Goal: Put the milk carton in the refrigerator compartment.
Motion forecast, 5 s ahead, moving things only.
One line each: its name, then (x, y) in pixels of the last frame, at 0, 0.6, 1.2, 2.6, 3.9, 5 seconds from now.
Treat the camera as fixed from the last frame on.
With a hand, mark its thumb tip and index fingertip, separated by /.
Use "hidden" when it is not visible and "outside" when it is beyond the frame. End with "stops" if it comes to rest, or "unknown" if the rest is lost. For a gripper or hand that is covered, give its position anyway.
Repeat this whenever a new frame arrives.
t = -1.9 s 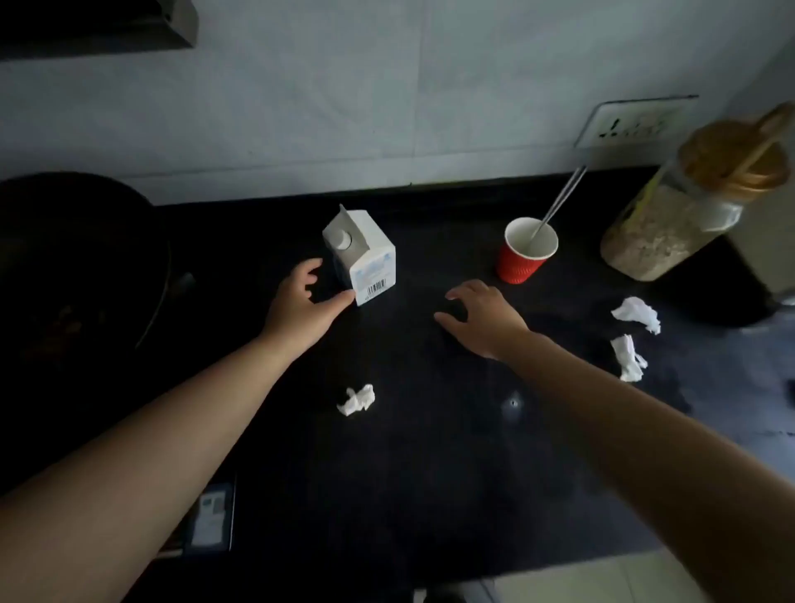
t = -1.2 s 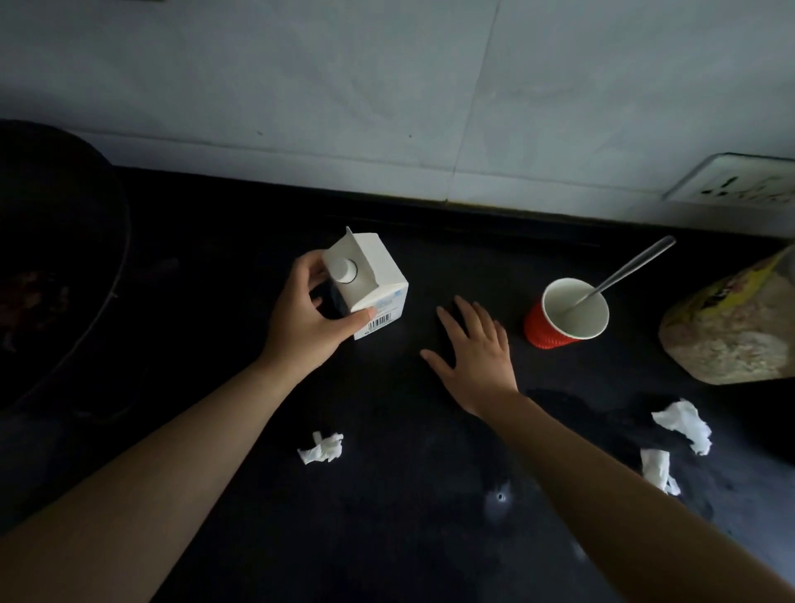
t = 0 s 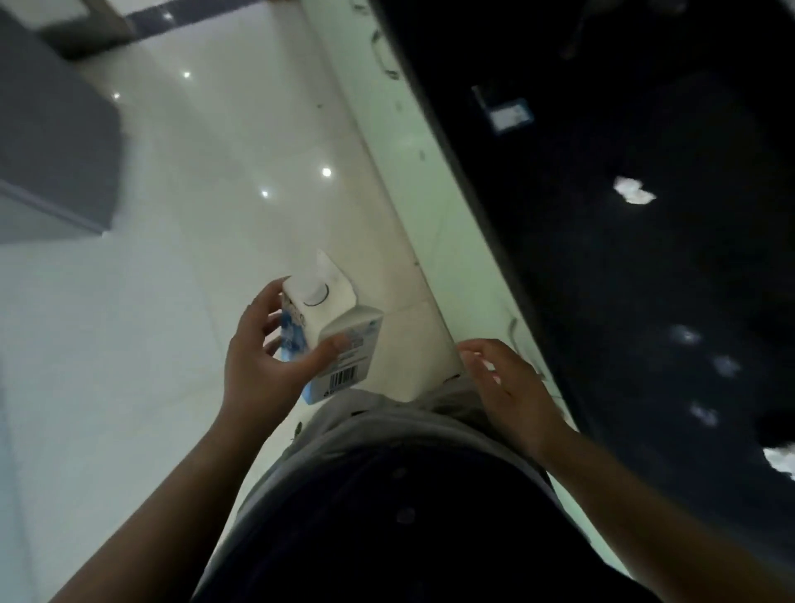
white and blue milk carton: (329, 333) outside outside outside outside outside
left hand: (341, 344)/(299, 282) outside outside outside outside outside
right hand: (465, 353)/(454, 347) outside/(2, 476) outside outside outside outside

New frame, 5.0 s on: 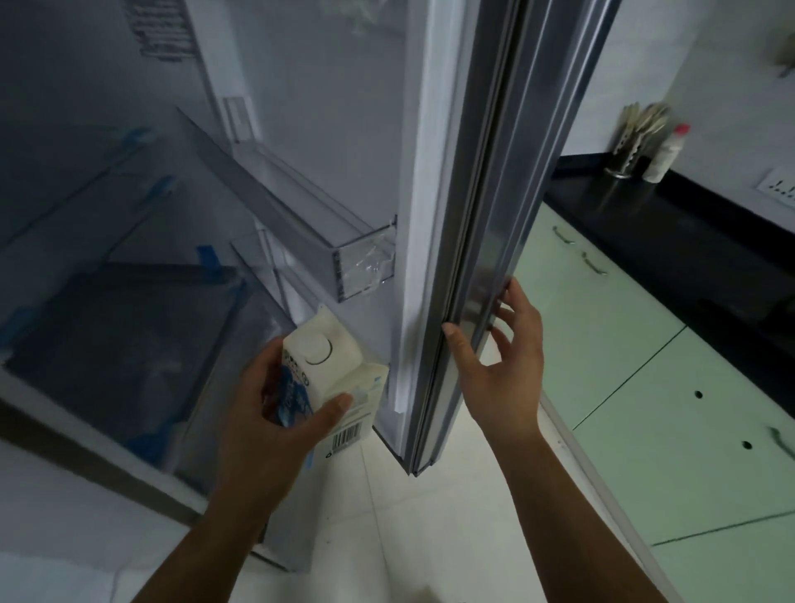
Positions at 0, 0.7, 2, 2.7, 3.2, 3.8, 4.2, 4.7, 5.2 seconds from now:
white and blue milk carton: (332, 385) (431, 291) (416, 310) outside outside outside outside outside outside
gray upper refrigerator door: (397, 199) (424, 162) (283, 108) stops
left hand: (348, 410)/(304, 344) (462, 286)/(421, 249) (471, 281)/(415, 272) (55, 106)/outside outside outside outside (342, 124)/(336, 91) (405, 119)/(396, 120)
right hand: (446, 327)/(506, 274) (530, 237)/(558, 208) (471, 273)/(451, 256) (89, 115)/(67, 93) (21, 164)/(19, 161) (24, 173)/(15, 171) (103, 160)/(94, 134) (402, 118)/(407, 88) (479, 135)/(474, 129)

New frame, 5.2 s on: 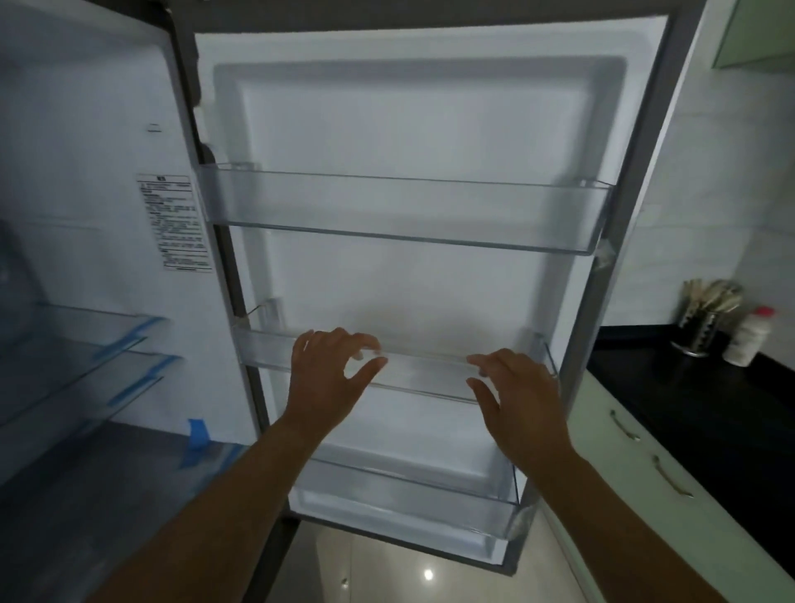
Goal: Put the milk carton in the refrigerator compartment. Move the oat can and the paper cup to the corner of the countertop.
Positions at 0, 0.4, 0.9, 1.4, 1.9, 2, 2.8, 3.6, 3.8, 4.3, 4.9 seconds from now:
gray upper refrigerator door: (416, 286) (392, 313) (295, 367) (240, 467) outside outside outside outside outside hidden hidden
left hand: (384, 356)/(378, 350) (344, 378)/(340, 376) (299, 489)/(316, 463) outside outside outside outside unknown
right hand: (474, 378)/(471, 364) (464, 436)/(473, 418) (425, 596)/(453, 541) outside outside outside outside unknown

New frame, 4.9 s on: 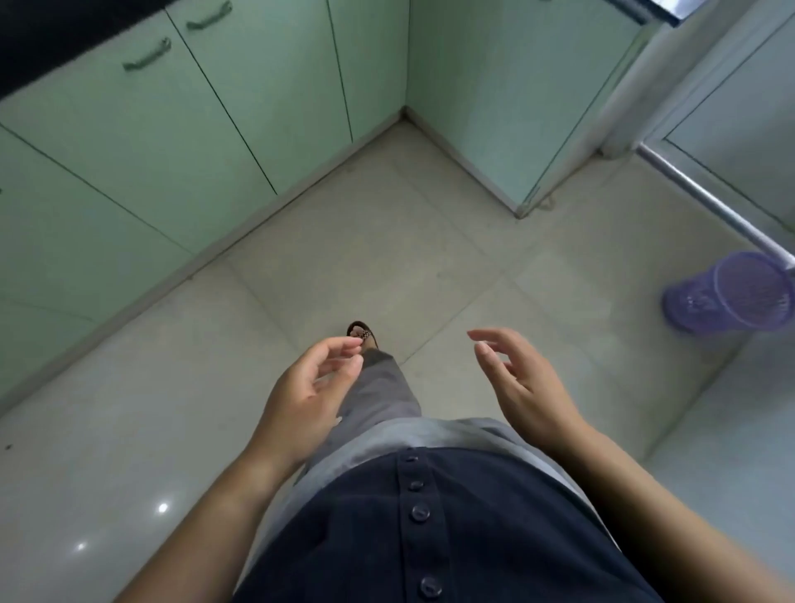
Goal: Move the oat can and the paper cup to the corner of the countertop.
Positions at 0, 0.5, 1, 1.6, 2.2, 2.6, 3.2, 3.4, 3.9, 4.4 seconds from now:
left hand: (357, 358)/(367, 346) (287, 75)/(294, 71) outside outside outside outside outside outside outside outside
right hand: (478, 345)/(464, 336) (374, 42)/(372, 65) outside outside outside outside outside outside outside outside

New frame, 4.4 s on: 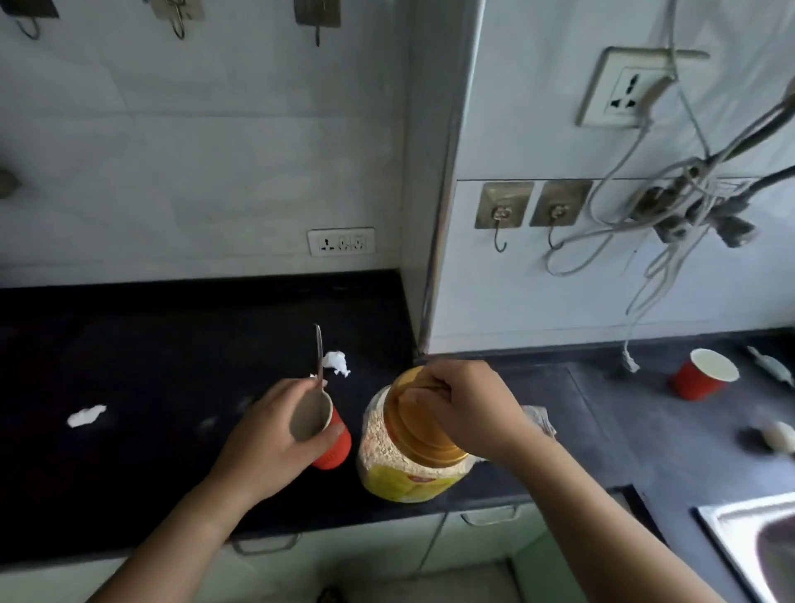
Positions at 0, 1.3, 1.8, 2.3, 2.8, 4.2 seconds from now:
oat jar with gold lid: (415, 440) outside outside outside outside outside
red paper cup: (322, 430) hidden hidden hidden hidden outside
metal spoon: (319, 361) hidden hidden hidden hidden outside
right hand: (412, 386)/(417, 393) outside unknown

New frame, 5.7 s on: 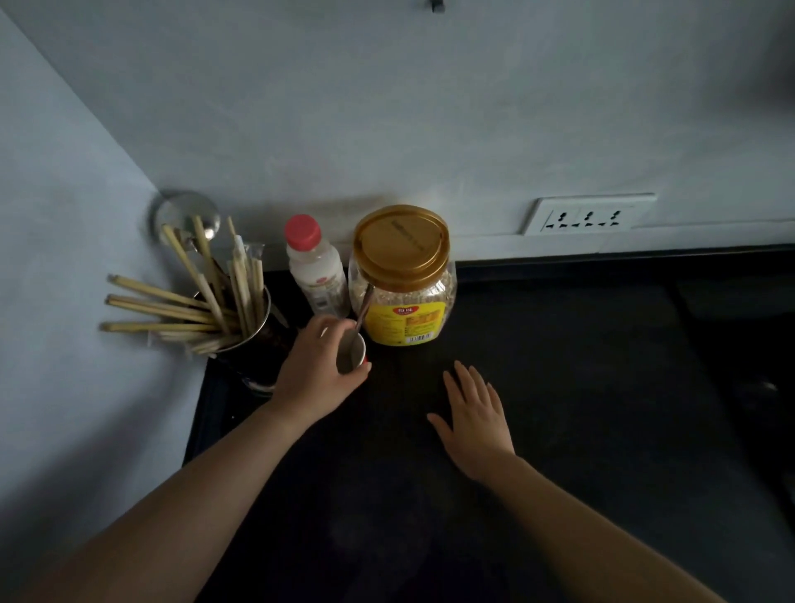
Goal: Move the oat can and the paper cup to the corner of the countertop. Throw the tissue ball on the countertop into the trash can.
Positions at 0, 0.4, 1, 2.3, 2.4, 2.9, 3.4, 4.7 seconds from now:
metal spoon: (363, 311) (376, 320) (373, 328) (242, 246) (250, 267) (255, 309) hidden hidden
left hand: (368, 366)/(353, 327) (375, 362)/(356, 317) (314, 448)/(300, 402) (304, 460)/(302, 418) (303, 460)/(301, 417) (301, 463)/(300, 417) (387, 536)/(380, 485) outside
right hand: (429, 408)/(448, 364) (430, 410)/(448, 365) (359, 362)/(368, 337) (247, 237)/(249, 231) (244, 270)/(249, 269) (263, 326)/(271, 306) (477, 511)/(464, 500) unknown

